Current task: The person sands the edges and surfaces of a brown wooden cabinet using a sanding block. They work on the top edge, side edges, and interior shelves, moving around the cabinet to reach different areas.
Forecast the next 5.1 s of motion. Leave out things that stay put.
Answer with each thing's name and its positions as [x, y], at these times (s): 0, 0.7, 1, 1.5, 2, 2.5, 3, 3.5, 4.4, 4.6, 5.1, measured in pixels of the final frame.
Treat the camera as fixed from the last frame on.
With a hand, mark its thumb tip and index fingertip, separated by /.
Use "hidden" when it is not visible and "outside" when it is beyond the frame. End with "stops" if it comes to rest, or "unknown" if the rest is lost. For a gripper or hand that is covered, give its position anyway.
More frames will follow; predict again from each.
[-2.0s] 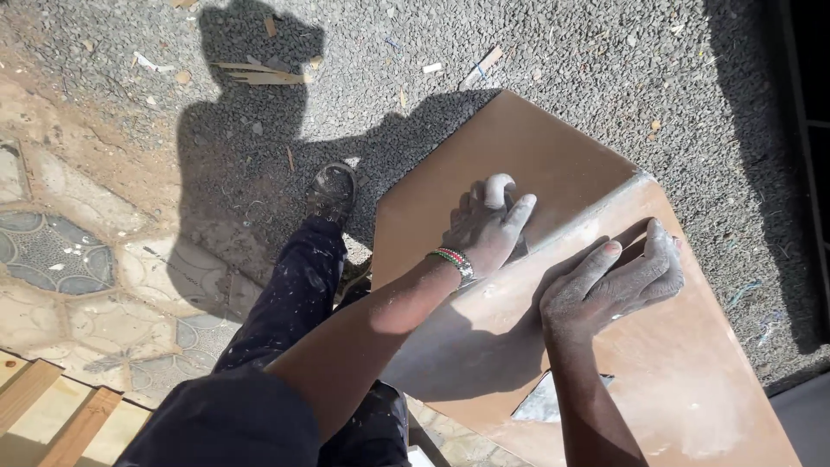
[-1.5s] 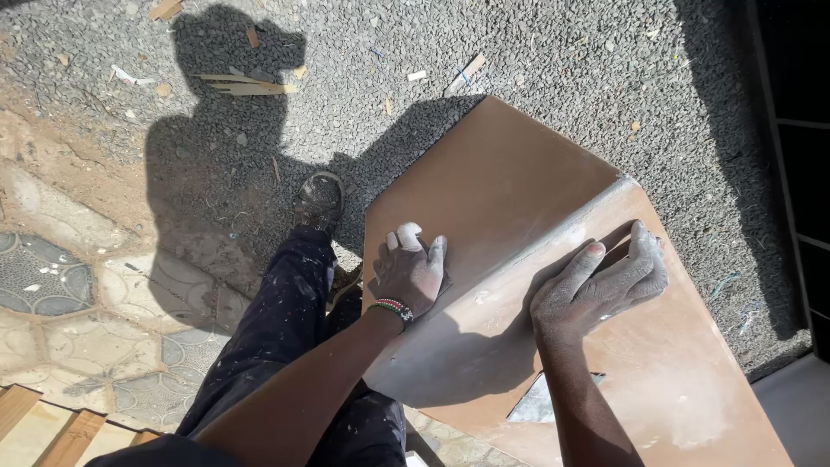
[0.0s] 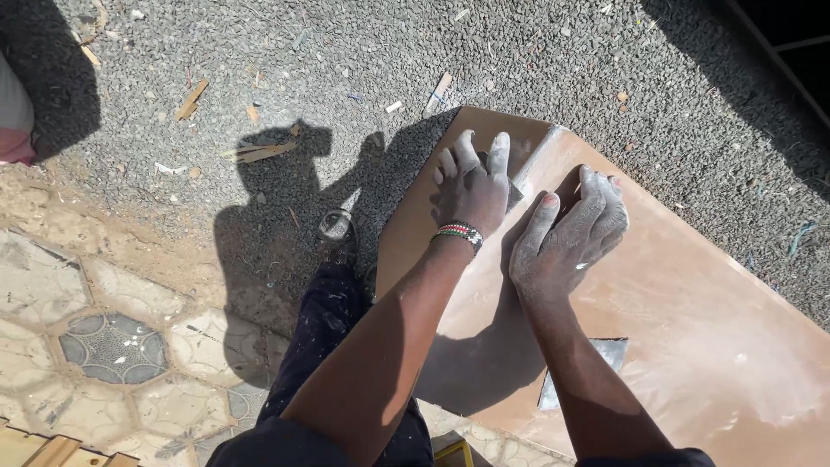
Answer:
dark grey folded sandpaper: [506, 192] [502, 189] [500, 191] [475, 261] [505, 217] [402, 228] [353, 240] [361, 220] [457, 211] [530, 128] [494, 172]
left hand: [504, 132]/[474, 129] [499, 133]/[468, 142] [496, 142]/[475, 140] [480, 196]/[455, 183] [485, 154]/[466, 176] [387, 165]/[421, 194] [355, 179]/[385, 197] [386, 195]/[393, 178] [478, 235]/[504, 202] [538, 164]/[554, 126] [501, 205]/[519, 166]
right hand: [551, 197]/[584, 172] [554, 202]/[581, 176] [552, 201]/[579, 176] [549, 201]/[578, 175] [552, 193]/[582, 169] [547, 198]/[579, 172] [432, 258]/[443, 239] [416, 265]/[419, 240] [644, 135]/[634, 141] [641, 136]/[632, 144] [636, 131]/[629, 144]

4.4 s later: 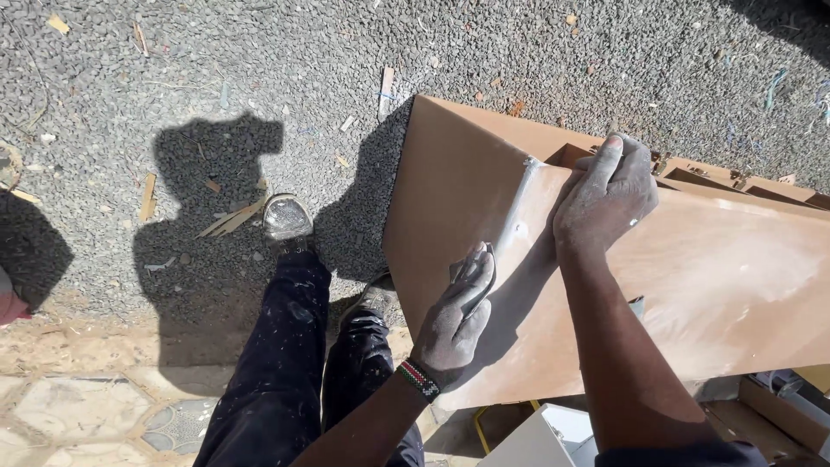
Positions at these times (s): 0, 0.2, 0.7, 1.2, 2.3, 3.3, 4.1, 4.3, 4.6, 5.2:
dark grey folded sandpaper: [467, 269] [510, 171] [488, 218] [467, 262] [499, 200] [476, 258] [493, 118] [524, 149] [534, 140] [535, 137]
left hand: [494, 289]/[506, 245] [529, 207]/[533, 162] [505, 249]/[510, 205] [499, 290]/[499, 245] [496, 248]/[506, 204] [501, 273]/[493, 227] [496, 133]/[513, 120] [520, 161]/[542, 144] [526, 159]/[548, 142] [527, 161]/[543, 139]
right hand: [620, 137]/[611, 137] [617, 137]/[608, 137] [612, 138]/[606, 140] [615, 135]/[606, 138] [631, 147]/[612, 148] [625, 140]/[603, 152] [621, 136]/[608, 137] [616, 140]/[604, 140] [618, 138]/[605, 138] [617, 137]/[612, 135]

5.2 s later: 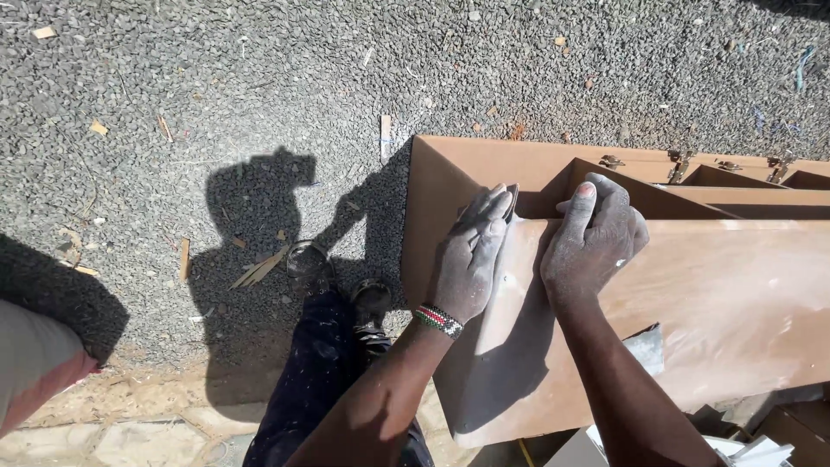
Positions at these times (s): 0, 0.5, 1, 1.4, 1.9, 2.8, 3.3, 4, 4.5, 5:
dark grey folded sandpaper: [504, 202] [515, 223] [495, 205] [504, 205] [447, 290] [464, 284] [485, 244] [479, 187] [477, 200] [459, 267]
left hand: [498, 228]/[513, 202] [516, 227]/[526, 219] [514, 208]/[513, 205] [509, 224]/[517, 209] [442, 291]/[450, 268] [467, 296]/[472, 258] [477, 231]/[452, 210] [503, 194]/[448, 156] [509, 204]/[452, 155] [490, 261]/[431, 212]
right hand: [586, 193]/[584, 186] [583, 194]/[584, 188] [578, 194]/[580, 188] [581, 195]/[582, 187] [547, 215]/[560, 198] [555, 161]/[560, 150] [552, 166]/[556, 154] [545, 167]/[555, 153] [541, 167]/[551, 152] [538, 170]/[552, 155]

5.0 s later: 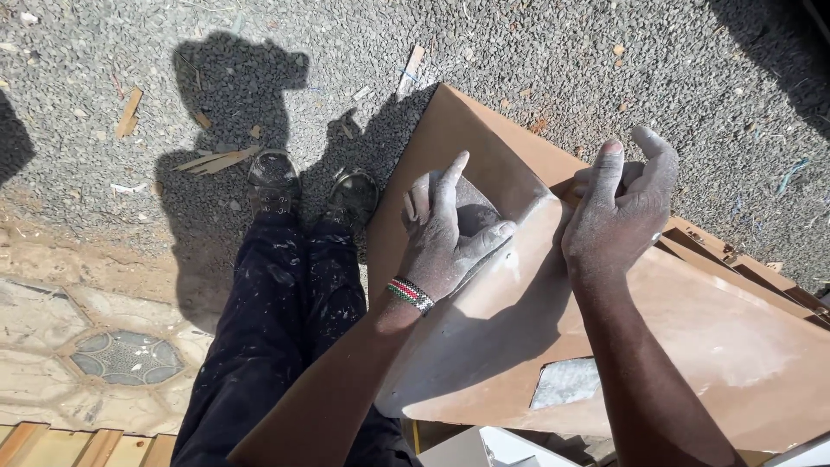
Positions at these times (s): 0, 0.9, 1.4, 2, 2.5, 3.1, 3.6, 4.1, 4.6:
dark grey folded sandpaper: [476, 221] [525, 186] [520, 181] [491, 208] [562, 158] [527, 196] [535, 187] [455, 264] [472, 242]
left hand: [515, 225]/[468, 149] [539, 206]/[535, 135] [538, 211]/[533, 145] [520, 216]/[506, 157] [589, 166]/[551, 142] [543, 172]/[522, 170] [546, 151]/[523, 153] [474, 203]/[461, 197] [472, 198]/[451, 192]
right hand: [616, 143]/[633, 134] [617, 144]/[631, 134] [618, 144]/[632, 134] [621, 142]/[647, 131] [666, 157]/[692, 137] [688, 174]/[706, 145] [674, 172]/[697, 143] [658, 167]/[674, 141] [652, 159]/[671, 143]

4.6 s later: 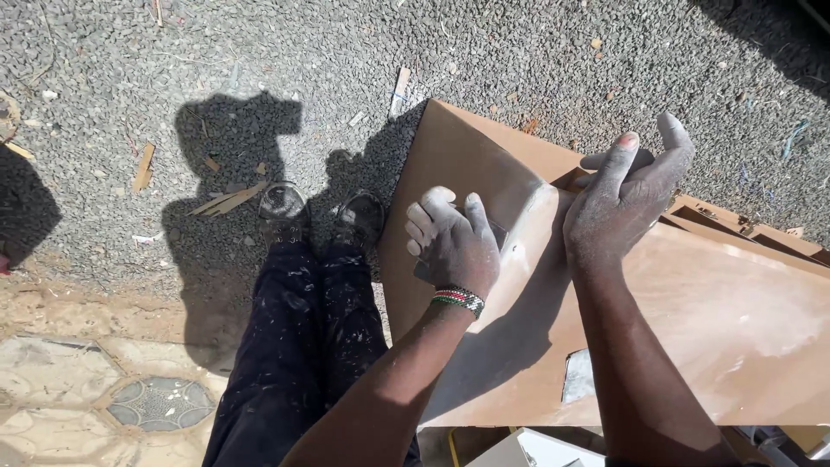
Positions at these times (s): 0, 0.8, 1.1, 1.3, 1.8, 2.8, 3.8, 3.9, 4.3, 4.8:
dark grey folded sandpaper: [477, 243] [396, 300] [361, 299] [415, 291] [468, 272] [467, 264] [512, 155] [491, 185] [512, 172] [471, 238]
left hand: [471, 201]/[451, 198] [382, 244]/[367, 246] [351, 232]/[345, 229] [408, 244]/[412, 214] [472, 228]/[451, 207] [486, 248]/[457, 219] [550, 156]/[503, 116] [520, 187]/[480, 157] [549, 181]/[510, 136] [507, 224]/[467, 202]
right hand: [634, 136]/[651, 118] [455, 263]/[469, 227] [512, 229]/[529, 188] [567, 190]/[637, 148] [592, 191]/[633, 171] [571, 240]/[609, 219] [573, 234]/[614, 213] stops

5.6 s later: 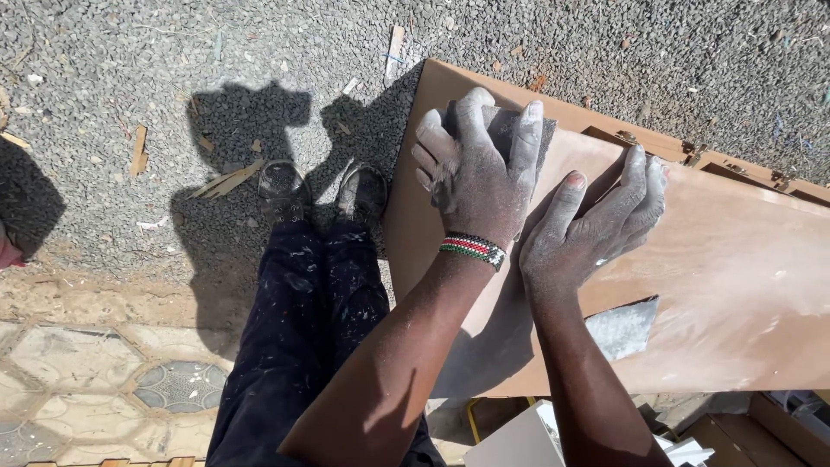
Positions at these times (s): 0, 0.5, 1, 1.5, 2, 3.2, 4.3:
dark grey folded sandpaper: [508, 140] [391, 280] [495, 286] [472, 292] [497, 290] [480, 259] [472, 262]
left hand: [530, 123]/[481, 115] [362, 245]/[372, 221] [436, 269]/[464, 261] [451, 252]/[434, 249] [493, 217]/[481, 222] [483, 193]/[468, 218] [485, 204]/[467, 220]
right hand: [587, 178]/[636, 149] [391, 327]/[402, 277] [508, 324]/[508, 258] [533, 270]/[538, 279] [534, 246]/[532, 270] [520, 225]/[519, 251] [516, 243]/[520, 273]

